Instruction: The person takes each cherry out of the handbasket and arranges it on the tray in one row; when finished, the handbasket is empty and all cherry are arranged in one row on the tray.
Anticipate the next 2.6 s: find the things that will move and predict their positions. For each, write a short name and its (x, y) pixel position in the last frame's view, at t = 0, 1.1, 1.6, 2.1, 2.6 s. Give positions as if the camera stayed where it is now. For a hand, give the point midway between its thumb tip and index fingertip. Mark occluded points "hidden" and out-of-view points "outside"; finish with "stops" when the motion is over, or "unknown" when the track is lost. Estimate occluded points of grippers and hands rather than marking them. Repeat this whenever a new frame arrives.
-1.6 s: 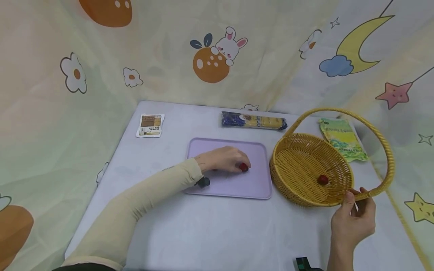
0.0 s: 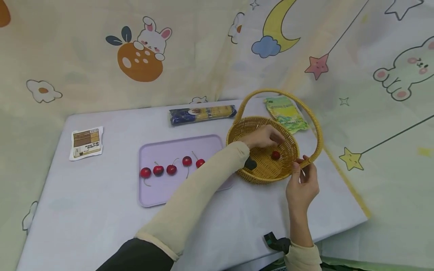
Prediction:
red cherry: (275, 155) (276, 161) (275, 148) (246, 138) (224, 139)
left hand: (284, 142) (280, 159) (279, 148) (249, 137) (225, 138)

